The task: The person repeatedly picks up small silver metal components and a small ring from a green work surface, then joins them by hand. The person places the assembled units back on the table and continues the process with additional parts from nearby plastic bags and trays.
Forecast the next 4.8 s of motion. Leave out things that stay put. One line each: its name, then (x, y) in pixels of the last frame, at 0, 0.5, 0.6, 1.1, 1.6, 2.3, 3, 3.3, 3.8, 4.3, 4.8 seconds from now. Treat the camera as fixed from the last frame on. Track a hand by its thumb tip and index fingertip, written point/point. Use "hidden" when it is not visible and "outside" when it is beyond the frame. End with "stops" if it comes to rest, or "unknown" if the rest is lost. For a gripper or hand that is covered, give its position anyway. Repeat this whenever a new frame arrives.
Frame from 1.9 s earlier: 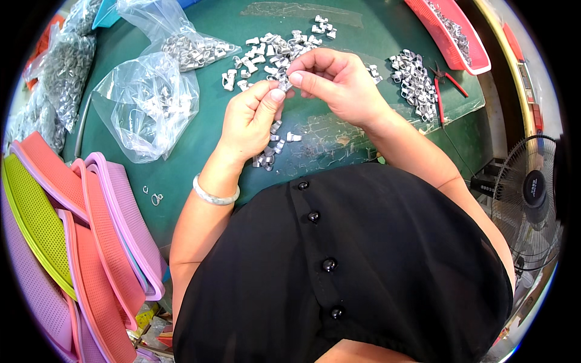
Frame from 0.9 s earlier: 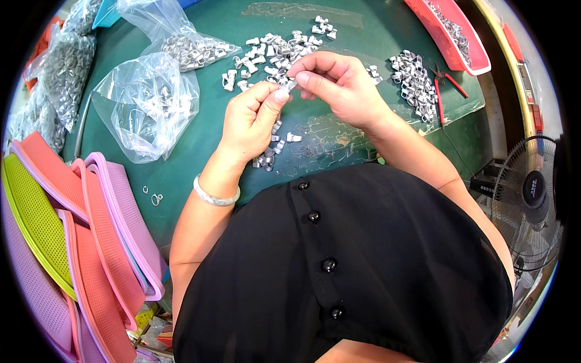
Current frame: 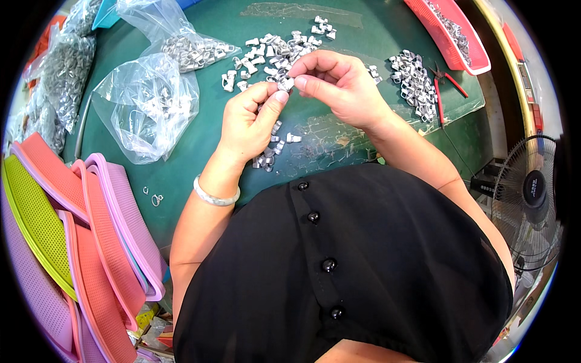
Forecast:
small silver metal clip: hidden hidden hidden (297, 77) (289, 86) stops
handful of silver metal clips: hidden (254, 107) (251, 105) (242, 101) (257, 101) stops
left hand: (283, 96)/(285, 99) (282, 95)/(276, 92) (274, 92)/(271, 93) (244, 81)/(247, 80) (283, 98)/(282, 88) (289, 100)/(285, 92) (282, 95)/(283, 87) (277, 92)/(284, 82) (276, 90)/(284, 83) (282, 97)/(281, 84) (281, 99)/(280, 83)
right hand: (299, 82)/(291, 75) (299, 86)/(290, 74) (300, 83)/(291, 72) (301, 81)/(293, 69) (296, 92)/(290, 74) (301, 94)/(281, 55) (298, 91)/(284, 51) (299, 87)/(290, 48) (297, 86)/(289, 48) (297, 89)/(287, 59) (299, 89)/(289, 58)

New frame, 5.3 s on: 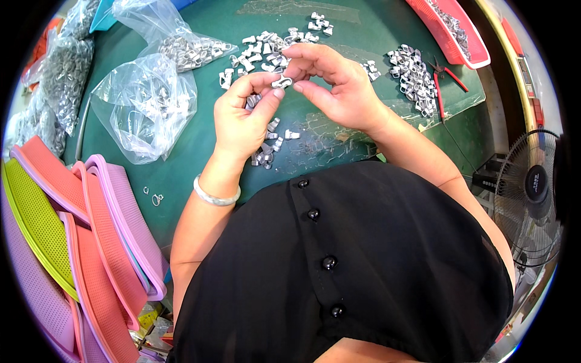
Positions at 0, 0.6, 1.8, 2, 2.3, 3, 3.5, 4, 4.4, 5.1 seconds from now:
small silver metal clip: (281, 83) (256, 89) hidden hidden hidden hidden hidden hidden hidden hidden
small silver metal clip: hidden (296, 73) (282, 82) (282, 85) (285, 86) (282, 83) (278, 83) (281, 84) (281, 84) hidden
left hand: (279, 92)/(278, 79) (240, 79)/(256, 80) (278, 91)/(277, 82) (279, 92)/(277, 80) (277, 92)/(276, 79) (279, 89)/(276, 72) (267, 82)/(276, 72) (273, 84)/(276, 76) (280, 91)/(276, 81) (151, 63)/(145, 56)
right hand: (299, 85)/(285, 53) (306, 75)/(299, 65) (292, 85)/(288, 77) (293, 88)/(289, 79) (295, 89)/(290, 79) (293, 87)/(285, 71) (291, 84)/(282, 75) (294, 83)/(285, 76) (296, 86)/(287, 78) (305, 83)/(298, 76)

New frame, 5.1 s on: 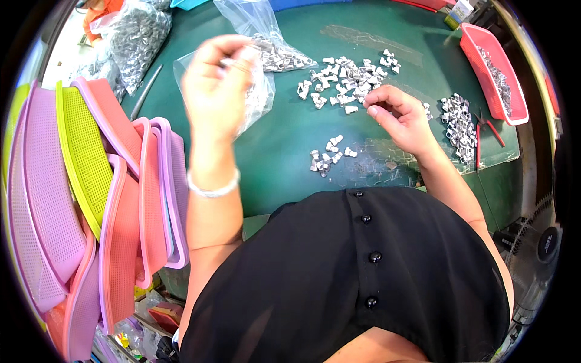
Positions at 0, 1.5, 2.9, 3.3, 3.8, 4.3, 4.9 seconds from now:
small silver metal clip: (366, 105) (350, 108) (358, 118) (375, 102) (483, 52) hidden hidden
left hand: (255, 55)/(248, 46) (345, 119)/(346, 103) (352, 129)/(353, 113) (342, 126)/(342, 112) (328, 121)/(329, 112) (328, 119)/(331, 110) (343, 101)/(339, 84)
right hand: (372, 111)/(368, 103) (361, 113)/(354, 92) (368, 121)/(360, 101) (386, 105)/(381, 86) (483, 44)/(487, 36) (360, 78)/(353, 63) (360, 88)/(350, 63)

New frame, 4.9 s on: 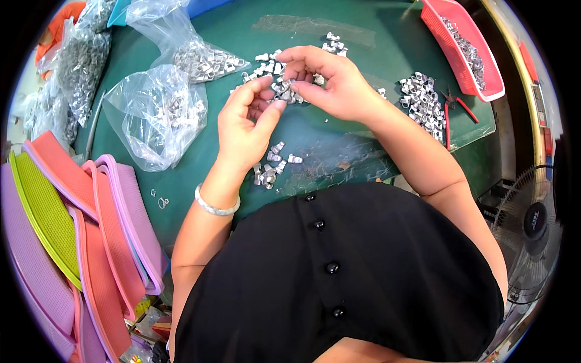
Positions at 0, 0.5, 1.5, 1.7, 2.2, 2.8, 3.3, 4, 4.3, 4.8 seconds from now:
small silver metal clip: (288, 84) (289, 93) (290, 96) stops
left hand: (279, 103)/(274, 84) (290, 106)/(283, 101) (288, 105)/(283, 96) (285, 106)/(286, 94) (286, 107)/(290, 99) (281, 107)/(285, 103) (279, 105)/(286, 105) (277, 103)/(285, 107) (282, 107)/(284, 104) (286, 109)/(288, 108)
right hand: (296, 85)/(280, 60) (297, 95)/(280, 65) (298, 100)/(282, 70) (297, 102)/(283, 70) (297, 102)/(285, 72) (298, 106)/(280, 80) (297, 104)/(279, 79) (297, 99)/(282, 73) (298, 96)/(283, 70) (300, 94)/(283, 70)

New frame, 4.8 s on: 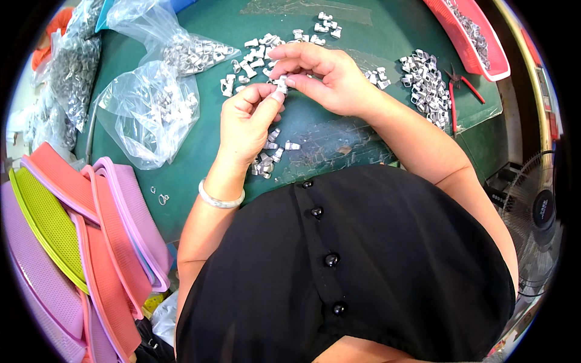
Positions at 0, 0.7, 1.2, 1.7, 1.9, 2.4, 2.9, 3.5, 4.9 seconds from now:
small silver metal clip: (281, 84) (281, 81) (280, 83) (280, 82) (279, 84) (278, 85) (278, 85) (278, 84) (255, 85)

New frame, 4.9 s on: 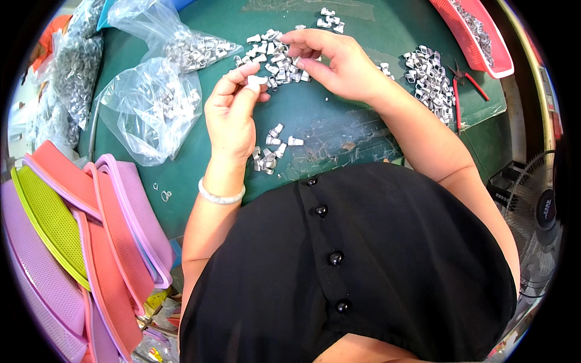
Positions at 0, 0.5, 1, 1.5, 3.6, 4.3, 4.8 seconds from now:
left hand: (255, 84)/(254, 66) (260, 86)/(260, 76) (276, 90)/(272, 82) (271, 89)/(271, 84) (293, 92)/(285, 85) (282, 91)/(279, 88) (280, 90)/(276, 88)
right hand: (300, 66)/(282, 43) (291, 76)/(268, 58) (292, 83)/(267, 61) (376, 61)/(370, 55) (300, 88)/(289, 78) (304, 84)/(293, 73) (304, 85)/(298, 73)

